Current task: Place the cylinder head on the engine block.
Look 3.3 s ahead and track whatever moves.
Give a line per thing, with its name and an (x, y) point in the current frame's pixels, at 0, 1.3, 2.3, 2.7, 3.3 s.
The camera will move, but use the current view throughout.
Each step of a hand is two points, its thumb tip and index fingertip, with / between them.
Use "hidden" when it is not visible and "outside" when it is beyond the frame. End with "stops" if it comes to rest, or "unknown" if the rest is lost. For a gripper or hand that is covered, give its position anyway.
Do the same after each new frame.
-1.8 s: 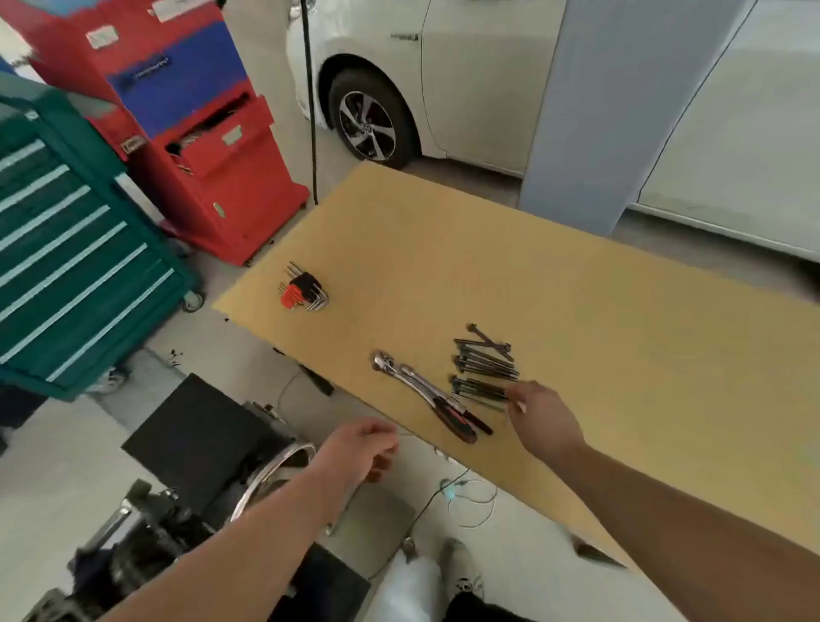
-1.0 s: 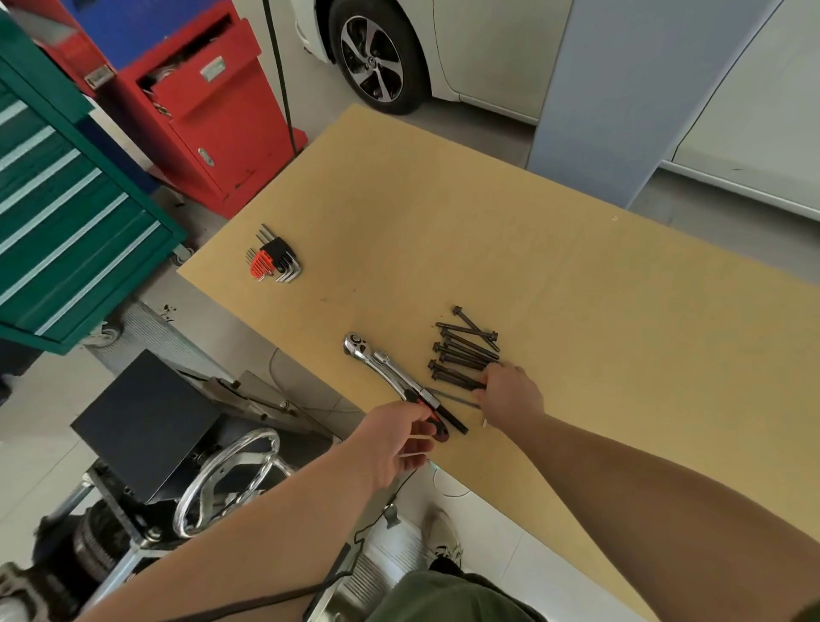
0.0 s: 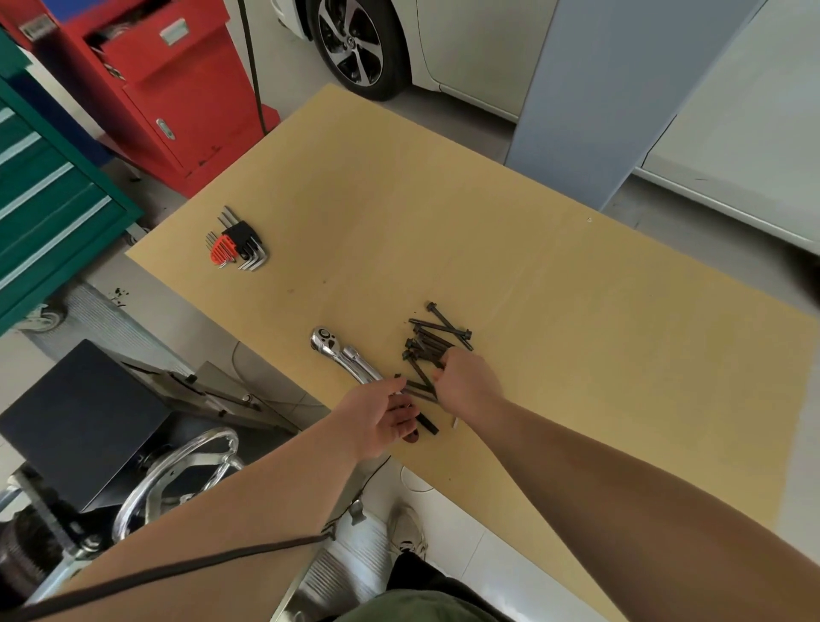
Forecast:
long dark head bolt: (427, 394) (361, 408) outside outside outside
long dark head bolt: (422, 373) (388, 400) outside hidden hidden
left hand: (407, 388)/(407, 395) (359, 383)/(367, 383) outside outside outside
right hand: (442, 372)/(442, 372) (380, 417)/(370, 404) outside (211, 614)/(214, 610) outside

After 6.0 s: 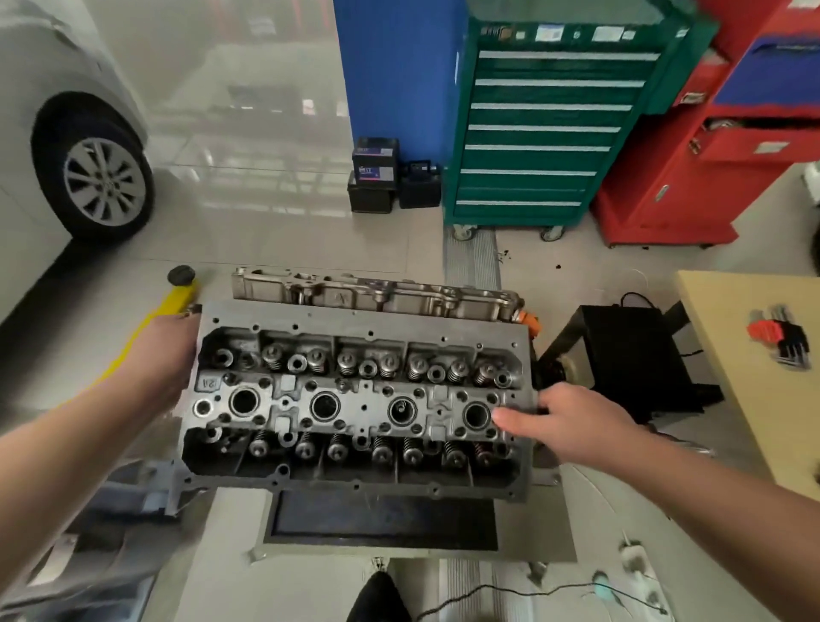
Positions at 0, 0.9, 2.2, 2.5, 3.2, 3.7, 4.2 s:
gray metal cylinder head: (361, 395) (378, 331) (383, 329) (383, 328) (382, 326) (387, 334) (383, 336)
long dark head bolt: (195, 313) (271, 296) (369, 313) (369, 313) (370, 312) (254, 291) (263, 276)
left hand: (197, 319)/(209, 330) (285, 311)/(281, 327) (371, 303)/(377, 284) (372, 302)/(377, 284) (371, 299)/(378, 284) (246, 261)/(256, 267) (252, 255)/(254, 259)
right hand: (488, 413)/(542, 437) (461, 326)/(500, 356) (488, 290)/(485, 275) (483, 295)/(478, 284) (481, 305)/(499, 302) (476, 308)/(477, 316) (482, 309)/(482, 313)

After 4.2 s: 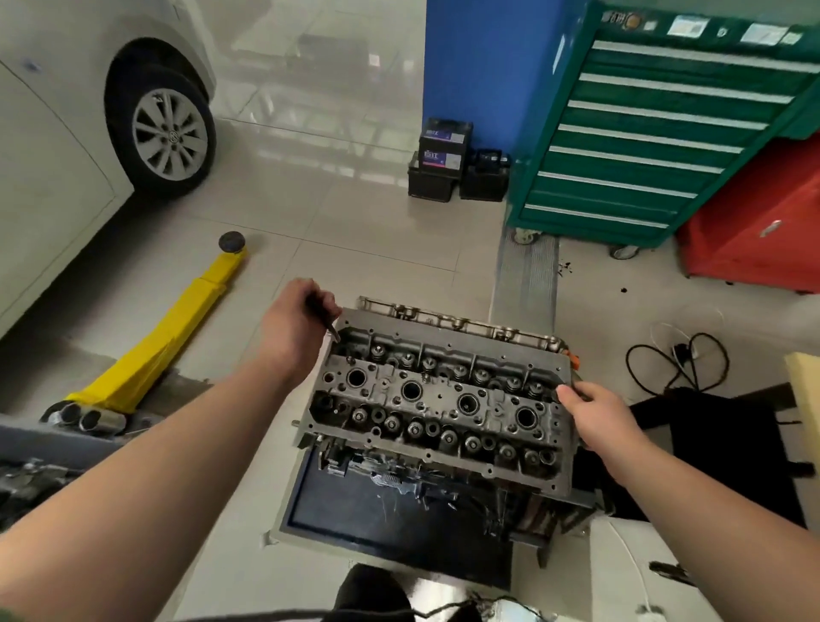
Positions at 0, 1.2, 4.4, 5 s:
left hand: (315, 290)/(317, 299) (344, 334)/(341, 320) unknown

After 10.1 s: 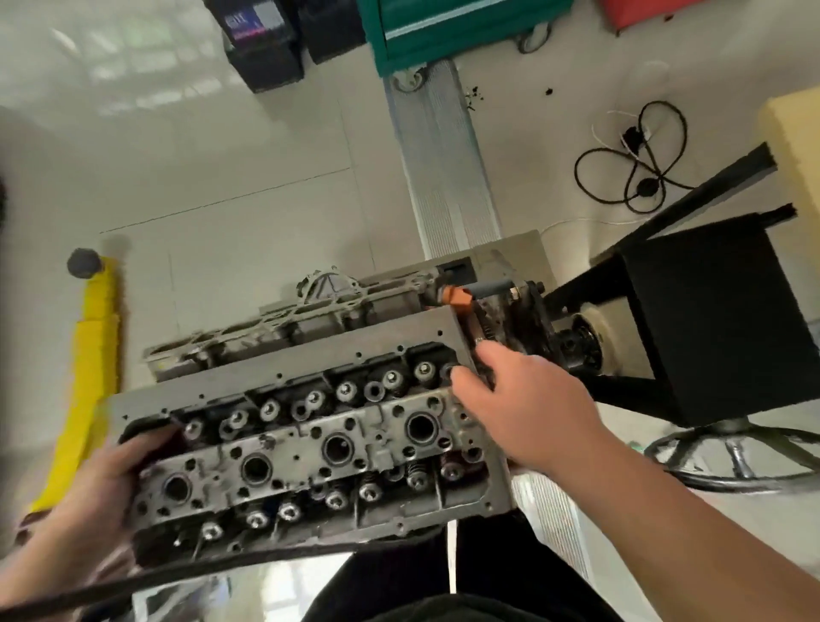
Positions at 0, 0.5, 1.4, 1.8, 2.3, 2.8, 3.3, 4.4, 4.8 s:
gray metal cylinder head: hidden (305, 445) (283, 456) (253, 454) (316, 420) (300, 431) (298, 436) (303, 465) (303, 466)

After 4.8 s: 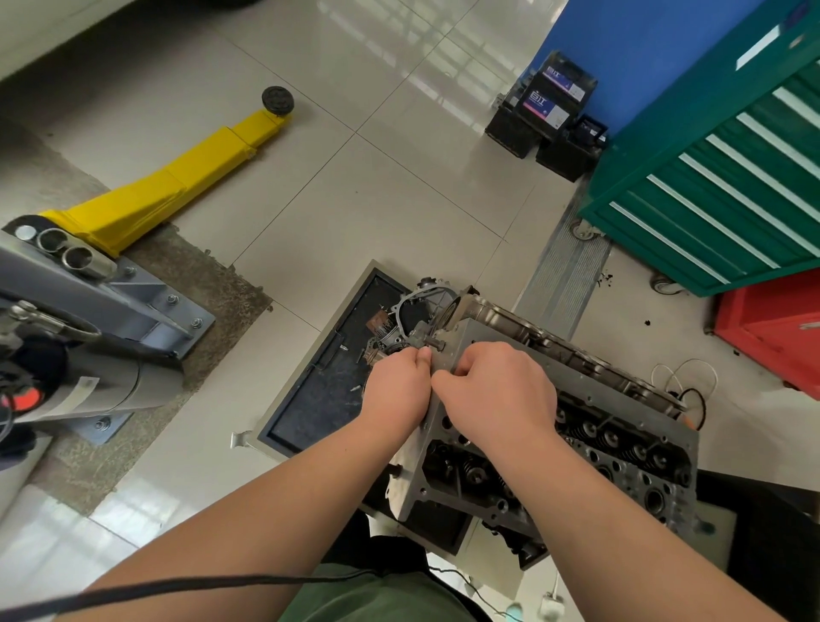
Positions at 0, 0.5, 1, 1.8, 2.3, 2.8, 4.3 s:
left hand: (423, 341)/(422, 370) (422, 344)/(430, 354) (441, 309)/(433, 358) (432, 313)/(418, 360) (472, 380)/(442, 346) (457, 377)/(445, 344) unknown
right hand: (447, 367)/(461, 387) (450, 373)/(462, 389) (451, 376)/(462, 393) (454, 374)/(446, 368) (687, 472)/(701, 466) (667, 455)/(667, 459) unknown

